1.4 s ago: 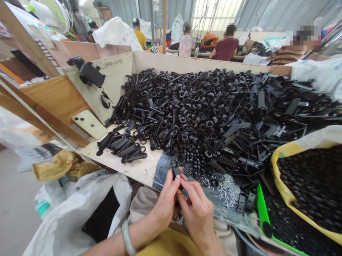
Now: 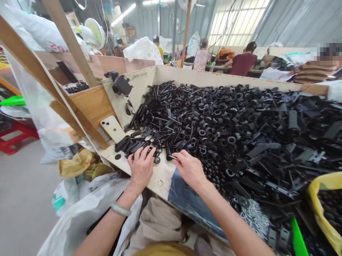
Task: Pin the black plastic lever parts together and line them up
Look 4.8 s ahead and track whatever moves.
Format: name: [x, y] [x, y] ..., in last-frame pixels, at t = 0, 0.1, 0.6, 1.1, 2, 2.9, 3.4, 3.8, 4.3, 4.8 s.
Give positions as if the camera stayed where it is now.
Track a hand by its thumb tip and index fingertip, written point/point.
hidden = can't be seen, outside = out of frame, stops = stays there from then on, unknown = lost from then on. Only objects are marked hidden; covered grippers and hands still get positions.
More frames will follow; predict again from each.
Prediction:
black plastic lever with ring ends: hidden hidden [180, 161] [194, 194] [193, 209] [196, 211] [198, 213] [199, 220] [191, 212] [189, 214]
thin metal pick tool: [174, 158] [176, 158] [183, 161] [225, 159] [235, 195] [223, 215] [224, 221] [223, 221] [215, 212] [207, 211]
left hand: [152, 158]/[156, 149] [154, 158]/[156, 149] [169, 165]/[173, 153] [204, 187]/[201, 183] [200, 193]/[206, 202] [202, 222]/[205, 216] [203, 220]/[208, 222] [192, 218]/[204, 204] [203, 225]/[199, 215] [197, 228]/[195, 223]
right hand: [174, 160]/[172, 156] [167, 161]/[168, 157] [179, 164]/[177, 156] [219, 159]/[218, 154] [219, 195]/[211, 186] [208, 209]/[202, 204] [208, 213]/[205, 200] [206, 213]/[200, 200] [201, 207]/[194, 197] [196, 212]/[190, 200]

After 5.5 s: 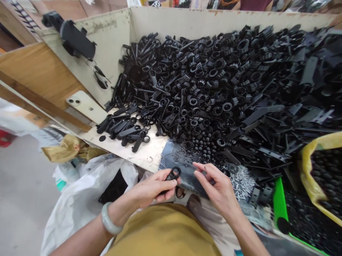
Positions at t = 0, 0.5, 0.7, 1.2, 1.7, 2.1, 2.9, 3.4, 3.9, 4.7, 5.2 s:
black plastic lever with ring ends: [171, 178] [170, 183] [170, 188] [171, 189] [183, 165] [170, 166] [168, 163] [174, 170] [175, 174] [176, 176] [178, 177]
thin metal pick tool: [206, 175] [188, 181] [180, 184] [191, 188] [201, 165] [200, 167] [203, 168] [208, 173] [207, 178] [206, 191] [209, 189]
left hand: [181, 180]/[179, 183] [181, 189]/[173, 190] [179, 195]/[171, 197] [178, 197]/[179, 196] [180, 167]/[180, 170] [178, 166]/[176, 169] [183, 163]/[180, 166] [189, 171]/[187, 175] [192, 177]/[187, 180] [190, 185]/[184, 186] [192, 182]/[183, 181]
right hand: [196, 172]/[190, 164] [180, 181]/[173, 173] [179, 186]/[173, 179] [182, 188]/[179, 182] [196, 161]/[191, 163] [192, 162]/[189, 165] [187, 166]/[184, 166] [191, 173]/[190, 174] [189, 179]/[190, 181] [190, 188]/[185, 186] [192, 185]/[190, 180]

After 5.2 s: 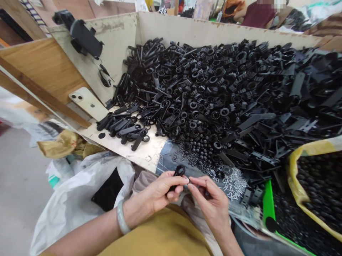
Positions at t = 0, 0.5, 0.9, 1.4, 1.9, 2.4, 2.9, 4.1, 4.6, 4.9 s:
black plastic lever with ring ends: [177, 176] [179, 182] [179, 179] [176, 175] [176, 174] [175, 173] [175, 173] [175, 169] stops
thin metal pick tool: [206, 188] [198, 183] [196, 182] [182, 181] [183, 175] [182, 178] [181, 176] [226, 152] [197, 169] [195, 170]
left hand: [190, 181]/[181, 180] [184, 196]/[184, 186] [179, 192]/[183, 186] [182, 175]/[182, 179] [182, 173]/[183, 174] [182, 174]/[183, 173] [182, 173]/[180, 174] [188, 164]/[185, 160] [178, 167]/[181, 153] [179, 165]/[182, 157]
right hand: [190, 184]/[188, 179] [187, 182]/[185, 178] [184, 178]/[183, 180] [186, 181]/[180, 174] [190, 182]/[182, 171] [191, 185]/[180, 175] [187, 181]/[175, 175] [230, 158]/[230, 160] [182, 172]/[182, 170] [180, 170]/[179, 169]

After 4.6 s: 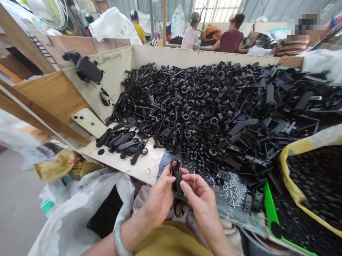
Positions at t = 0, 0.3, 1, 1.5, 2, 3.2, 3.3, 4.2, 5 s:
black plastic lever with ring ends: [177, 181] [175, 180] [177, 182] [182, 186] [138, 153] [141, 158] stops
black plastic lever with ring ends: hidden hidden hidden hidden hidden [164, 162] [167, 169] [177, 193] [180, 191]
thin metal pick tool: [194, 178] [193, 178] [200, 176] [186, 144] [176, 121] [187, 153] [192, 157] hidden hidden
left hand: [177, 177]/[179, 163] [178, 175]/[180, 167] [181, 176]/[185, 174] [179, 191]/[186, 180] [134, 148]/[140, 139] [167, 150]/[172, 149] [169, 157]/[176, 157] [182, 186]/[188, 187] [188, 193]/[187, 198]
right hand: [181, 181]/[181, 179] [178, 180]/[179, 179] [187, 178]/[188, 174] [173, 181]/[173, 182] [171, 126]/[173, 120] [185, 156]/[184, 151] [186, 158]/[185, 152] [188, 191]/[184, 182] [191, 194]/[186, 185]

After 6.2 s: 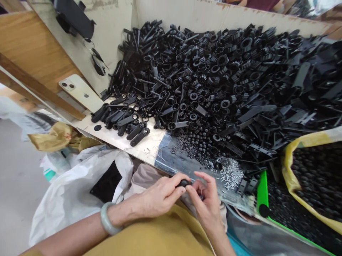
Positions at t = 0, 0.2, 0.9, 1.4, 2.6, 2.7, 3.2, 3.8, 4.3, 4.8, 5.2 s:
black plastic lever with ring ends: [183, 184] [185, 176] [172, 175] [168, 157] [168, 158] [168, 159] [170, 160] [179, 167] [180, 171] [180, 167] [177, 164]
thin metal pick tool: hidden [201, 174] [188, 169] [200, 168] [200, 164] [198, 165] [201, 164] [209, 170] [198, 170] [196, 171] [188, 169]
left hand: [184, 188]/[192, 182] [173, 183]/[185, 174] [182, 180]/[182, 176] [169, 158]/[168, 161] [184, 156]/[179, 161] [185, 158]/[179, 162] [186, 160]/[180, 165] [195, 161]/[184, 167] [184, 176]/[184, 168] [182, 169]/[183, 167] [181, 165]/[182, 166]
right hand: [191, 185]/[194, 175] [188, 176]/[186, 167] [179, 167]/[172, 163] [195, 165]/[191, 165] [184, 160]/[182, 160] [183, 161]/[182, 161] [185, 163]/[183, 163] [194, 166]/[192, 163] [188, 169]/[184, 165] [186, 169]/[182, 170] [193, 175]/[185, 163]

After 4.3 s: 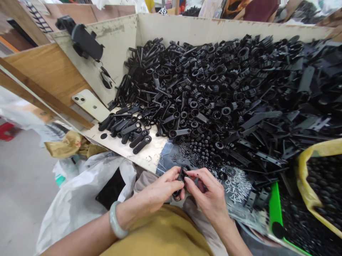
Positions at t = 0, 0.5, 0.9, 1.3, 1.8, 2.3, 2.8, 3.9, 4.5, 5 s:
black plastic lever with ring ends: [180, 180] [181, 176] [178, 173] [177, 172] [177, 171] [177, 172] [176, 170] [175, 164] [178, 170] [167, 162]
thin metal pick tool: [199, 180] [197, 181] [189, 178] [184, 176] [183, 178] [182, 177] [182, 177] [244, 162] [251, 163] hidden
left hand: [185, 185]/[185, 178] [183, 178]/[185, 176] [182, 174]/[183, 175] [182, 172]/[184, 174] [181, 172]/[184, 174] [180, 172]/[183, 173] [179, 170]/[179, 173] [182, 165]/[180, 165] [183, 167]/[184, 162] [181, 165]/[174, 152]
right hand: [189, 178]/[185, 174] [186, 178]/[182, 180] [194, 186]/[186, 172] [193, 183]/[183, 174] [192, 183]/[180, 178] [186, 180]/[176, 179] [184, 176]/[176, 183] [248, 171]/[237, 164] [235, 154]/[233, 151] [191, 179]/[191, 169]

